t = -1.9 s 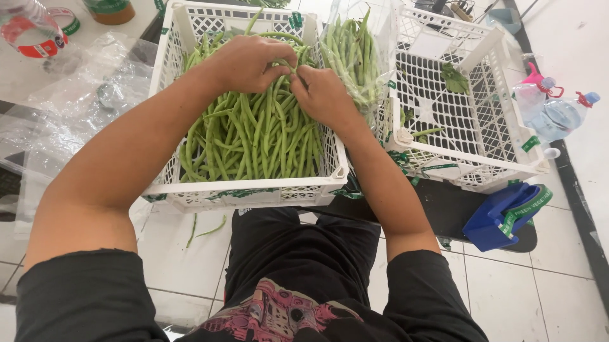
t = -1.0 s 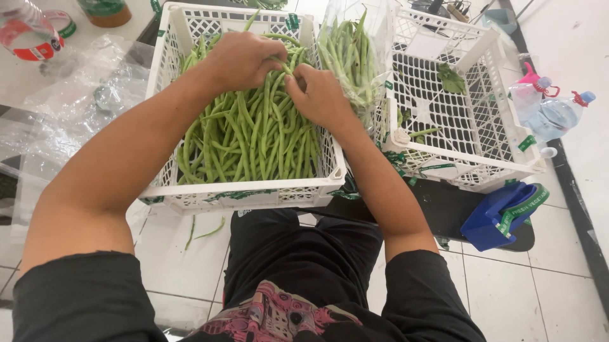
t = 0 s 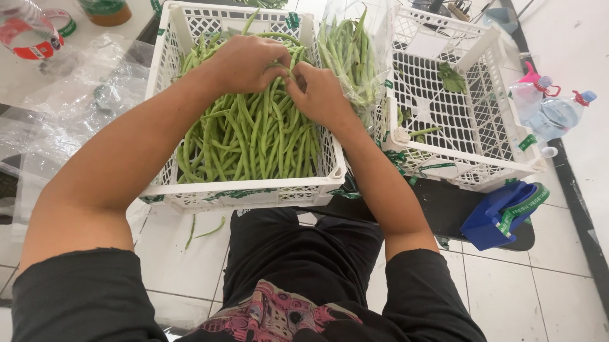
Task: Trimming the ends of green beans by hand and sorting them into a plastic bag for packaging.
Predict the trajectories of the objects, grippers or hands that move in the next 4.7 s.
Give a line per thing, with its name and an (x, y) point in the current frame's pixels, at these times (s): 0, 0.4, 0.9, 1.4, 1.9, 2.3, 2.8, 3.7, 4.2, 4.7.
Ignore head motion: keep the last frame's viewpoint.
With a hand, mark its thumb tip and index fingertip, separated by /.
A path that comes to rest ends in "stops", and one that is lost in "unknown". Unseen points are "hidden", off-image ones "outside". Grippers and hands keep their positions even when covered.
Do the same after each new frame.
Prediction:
right hand: (283, 79)/(295, 90) (291, 78)/(298, 91) (292, 78)/(300, 92) (285, 76)/(294, 91) (282, 81)/(296, 96) (282, 79)/(296, 95) (283, 81)/(293, 97) (285, 79)/(299, 96) (285, 81)/(300, 99) (284, 80)/(302, 100)

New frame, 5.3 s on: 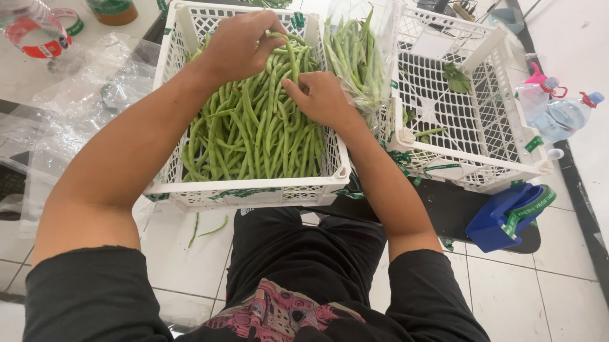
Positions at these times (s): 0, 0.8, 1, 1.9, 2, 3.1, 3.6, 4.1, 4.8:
left hand: (281, 40)/(278, 38) (281, 31)/(277, 51) (294, 61)/(295, 57) (297, 54)/(288, 65) (295, 54)/(289, 62) (295, 57)/(303, 62) (295, 65)/(286, 72) (298, 70)/(296, 83) (299, 69)/(291, 81)

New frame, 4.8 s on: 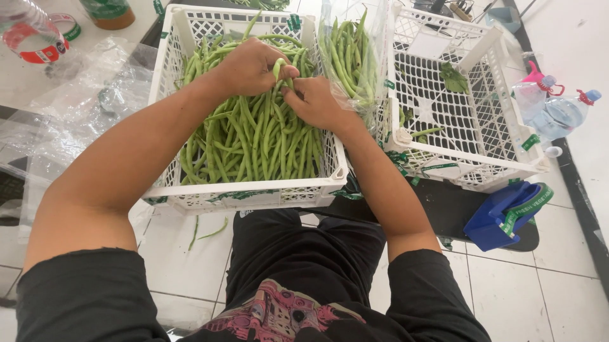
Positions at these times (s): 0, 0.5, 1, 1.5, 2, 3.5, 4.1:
curved green bean: (282, 65) (268, 46) hidden hidden hidden hidden hidden
green bean: hidden hidden hidden hidden hidden (296, 113) (279, 102)
left hand: (296, 71)/(288, 83) (278, 47)/(254, 69) (278, 54)/(256, 76) (286, 60)/(252, 76) (267, 61)/(277, 78) (288, 65)/(263, 77) (280, 73)/(261, 77)
right hand: (285, 89)/(308, 103) (281, 89)/(267, 64) (340, 53)/(340, 38) (335, 72)/(348, 67) (338, 69)/(351, 70) (319, 90)/(317, 101) (278, 130)/(287, 131)

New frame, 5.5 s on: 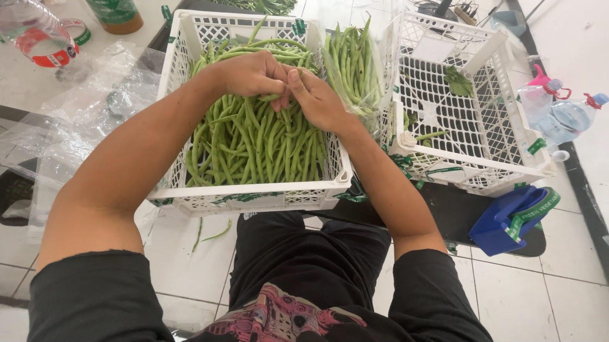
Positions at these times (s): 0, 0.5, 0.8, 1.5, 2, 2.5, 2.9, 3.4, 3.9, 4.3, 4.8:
green bean: (277, 95) (292, 69) (292, 69) (289, 84) (288, 84) (290, 84) (294, 81) (300, 77) (294, 76) (289, 76) (290, 80)
left hand: (285, 90)/(279, 106) (295, 80)/(282, 94) (294, 82)/(279, 93) (291, 98)/(278, 90) (294, 95)/(276, 90) (295, 92)/(274, 90) (292, 76)/(268, 81) (291, 75)/(281, 78) (290, 67)/(296, 69) (291, 65)/(266, 74) (293, 69)/(273, 82)
right hand: (291, 73)/(273, 93) (281, 83)/(279, 77) (282, 84)/(284, 88) (295, 72)/(303, 107) (292, 76)/(309, 97) (291, 72)/(304, 100) (291, 72)/(297, 106) (286, 76)/(296, 111) (284, 79)/(291, 110) (284, 82)/(290, 110) (281, 84)/(289, 114)

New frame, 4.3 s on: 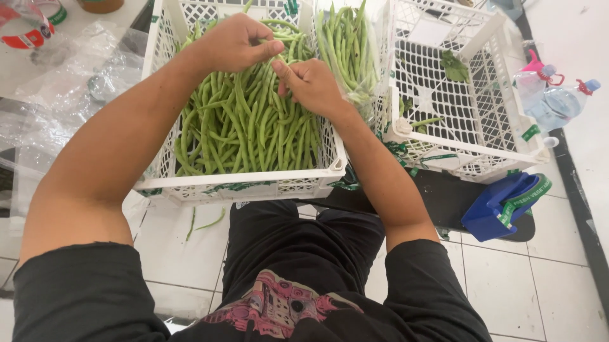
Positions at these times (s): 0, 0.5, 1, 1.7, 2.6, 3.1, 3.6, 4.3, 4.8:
left hand: (284, 46)/(256, 56) (286, 51)/(264, 65) (289, 48)/(269, 57) (290, 52)/(270, 58) (286, 40)/(257, 48) (291, 46)/(262, 49) (287, 46)/(267, 54) (286, 54)/(272, 64) (282, 48)/(272, 62)
right hand: (276, 65)/(283, 96) (273, 67)/(282, 99) (272, 69)/(284, 94) (274, 66)/(273, 91) (282, 57)/(275, 75) (279, 67)/(279, 75) stops

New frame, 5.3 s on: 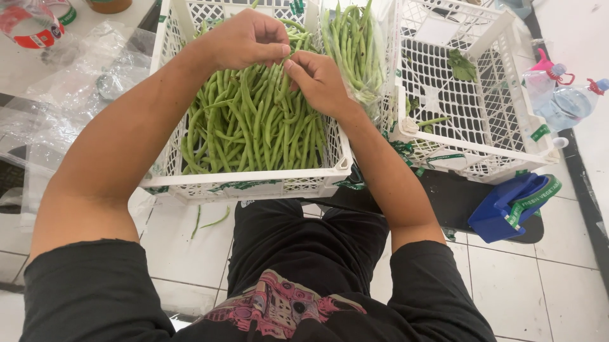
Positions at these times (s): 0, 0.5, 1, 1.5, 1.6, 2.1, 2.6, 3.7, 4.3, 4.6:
green bean: (285, 62) (287, 70) (283, 69) (286, 61) (286, 60) (283, 54) (282, 56) (269, 61) stops
left hand: (289, 51)/(281, 61) (299, 57)/(272, 75) (295, 52)/(269, 69) (294, 42)/(262, 64) (294, 42)/(262, 65) (290, 32)/(262, 62) (291, 32)/(259, 57) (268, 33)/(248, 54) (268, 41)/(254, 59) (262, 31)/(244, 46)
right hand: (285, 63)/(291, 82) (288, 66)/(286, 85) (277, 73)/(283, 93) (278, 73)/(279, 92) (278, 72)/(280, 92) (284, 62)/(294, 83) (278, 69)/(285, 83) (280, 69)/(283, 83) (296, 47)/(292, 55) (298, 46)/(302, 17)

